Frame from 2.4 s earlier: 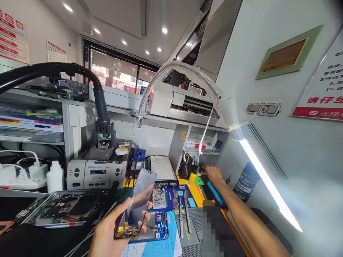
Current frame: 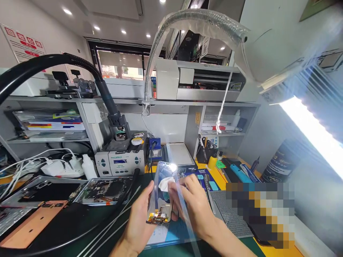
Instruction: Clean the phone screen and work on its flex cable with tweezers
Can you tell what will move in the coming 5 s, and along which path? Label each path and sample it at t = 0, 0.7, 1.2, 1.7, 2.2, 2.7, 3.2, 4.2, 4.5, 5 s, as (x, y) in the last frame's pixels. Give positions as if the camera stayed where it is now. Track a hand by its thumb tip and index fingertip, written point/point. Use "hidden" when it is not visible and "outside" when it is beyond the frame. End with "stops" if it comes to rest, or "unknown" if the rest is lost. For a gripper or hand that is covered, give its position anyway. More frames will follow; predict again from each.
phone screen panel with flex cable: (161, 193) (163, 191) (164, 195) (160, 193) (161, 194) (161, 193) (163, 194) (155, 189) (153, 188) (145, 185)
white cleaning wipe: (167, 185) (158, 200) (164, 192) (161, 194) (158, 192) (154, 185) (154, 187) (152, 204) (151, 209) (164, 214)
left hand: (157, 185)/(166, 179) (154, 185)/(166, 178) (156, 184)/(169, 175) (152, 182)/(165, 175) (152, 183)/(164, 176) (149, 182)/(165, 177) (148, 181)/(165, 176) (141, 178)/(159, 174) (139, 178)/(158, 174) (134, 179)/(148, 170)
right hand: (176, 194)/(168, 186) (164, 208)/(159, 206) (171, 199)/(168, 200) (167, 203)/(163, 201) (163, 195)/(162, 196) (157, 191)/(157, 193) (156, 197)/(151, 194) unknown

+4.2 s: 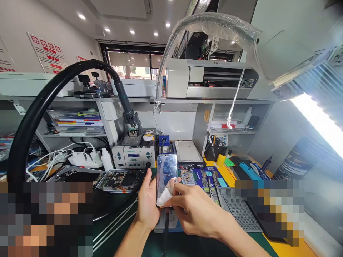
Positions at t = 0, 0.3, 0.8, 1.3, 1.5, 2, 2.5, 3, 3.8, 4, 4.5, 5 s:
phone screen panel with flex cable: (167, 180) (165, 179) (158, 175) (158, 176) (158, 175) (163, 171) (159, 168) (160, 167) (157, 168) (158, 168) (169, 176) (172, 178)
white cleaning wipe: (165, 192) (164, 197) (175, 202) hidden hidden hidden (181, 176) (176, 185) (177, 182) (176, 189) (179, 174) (182, 170)
left hand: (154, 169)/(170, 167) (153, 169)/(169, 167) (149, 170)/(160, 163) (147, 169)/(165, 167) (148, 169)/(164, 165) (171, 188)/(172, 176) (168, 186)/(168, 175) (169, 189)/(161, 189) (165, 175)/(169, 178) (165, 175)/(166, 169) (175, 180)/(174, 170) (177, 182)/(177, 171)

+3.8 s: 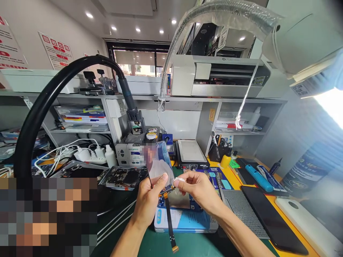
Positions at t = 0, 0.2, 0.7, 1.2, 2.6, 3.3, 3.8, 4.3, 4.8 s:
phone screen panel with flex cable: (159, 167) (160, 167) (171, 175) (174, 178) (180, 187) (182, 197) (180, 192) (176, 181) (174, 179)
white cleaning wipe: (180, 183) (178, 190) (182, 174) (185, 171) (197, 171) (192, 164) (177, 176) (165, 194) (165, 193)
left hand: (167, 175)/(171, 178) (168, 175)/(168, 168) (177, 180)/(177, 170) (179, 182)/(179, 171) (184, 194)/(187, 190) (187, 203)/(190, 186) (169, 175)/(185, 176) (158, 168)/(179, 173) (159, 169)/(180, 170)
right hand: (173, 182)/(177, 183) (172, 183)/(179, 187) (179, 172)/(183, 178) (182, 169)/(185, 176) (192, 162)/(191, 164) (190, 169)/(189, 167) (176, 187)/(171, 183) (168, 206)/(162, 206) (168, 203)/(164, 206)

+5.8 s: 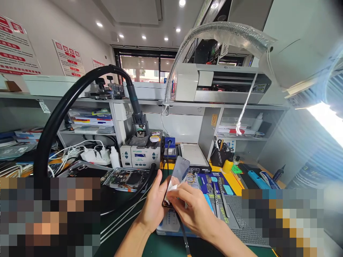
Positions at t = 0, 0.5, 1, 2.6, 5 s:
phone screen panel with flex cable: (176, 182) (176, 182) (176, 182) (180, 192) hidden
white cleaning wipe: (171, 189) (169, 193) (169, 192) (181, 180) (174, 208)
left hand: (162, 171)/(182, 171) (163, 171)/(182, 172) (163, 172)/(182, 171) (169, 175)/(186, 174) unknown
right hand: (171, 198)/(166, 201) (170, 202)/(168, 204) (171, 200)/(166, 201) (184, 174)/(189, 186) (172, 198)/(184, 205)

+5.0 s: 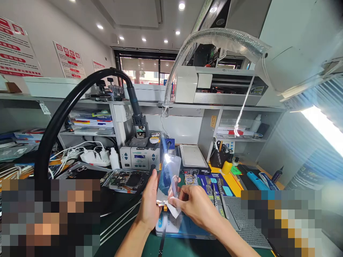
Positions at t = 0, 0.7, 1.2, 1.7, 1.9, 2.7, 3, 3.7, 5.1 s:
phone screen panel with flex cable: hidden (166, 178) (169, 179) (167, 179) (167, 179) (165, 176) (166, 176) (165, 176) (174, 184)
white cleaning wipe: (174, 209) (175, 200) (172, 202) (176, 189) (172, 192) (177, 220) (177, 220) (188, 213) (178, 189)
right hand: (172, 199)/(184, 206) (174, 191)/(184, 200) (170, 190)/(182, 202) (177, 179)/(185, 195) (174, 183)/(181, 196) (166, 195)/(181, 208) (167, 195)/(181, 207) (176, 189)/(183, 195) (180, 174)/(179, 177)

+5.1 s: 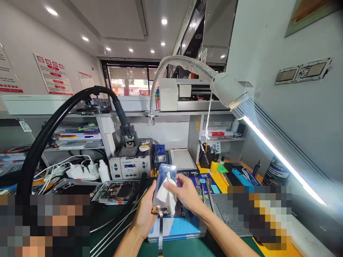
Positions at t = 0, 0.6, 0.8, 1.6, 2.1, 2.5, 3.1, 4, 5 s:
phone screen panel with flex cable: (163, 188) (166, 191) (165, 192) (158, 197) (164, 195) (165, 193) (164, 192) (170, 207) (167, 211)
white cleaning wipe: (167, 193) (173, 184) (173, 193) (174, 186) (187, 176) (178, 187) (177, 194) (184, 188) (168, 185)
left hand: (158, 181)/(168, 178) (160, 183)/(168, 181) (161, 183)/(169, 182) (160, 182)/(168, 200) (165, 186)/(162, 178) (164, 185)/(162, 181) (162, 185)/(162, 180) (173, 196)/(174, 190) (169, 190)/(170, 182)
right hand: (169, 178)/(169, 181) (172, 174)/(170, 177) (170, 178)/(169, 179) (174, 173)/(172, 176) (183, 167)/(181, 168) (174, 176)/(173, 175) (172, 183)/(173, 189) (175, 175)/(175, 177) (169, 188)/(171, 182)

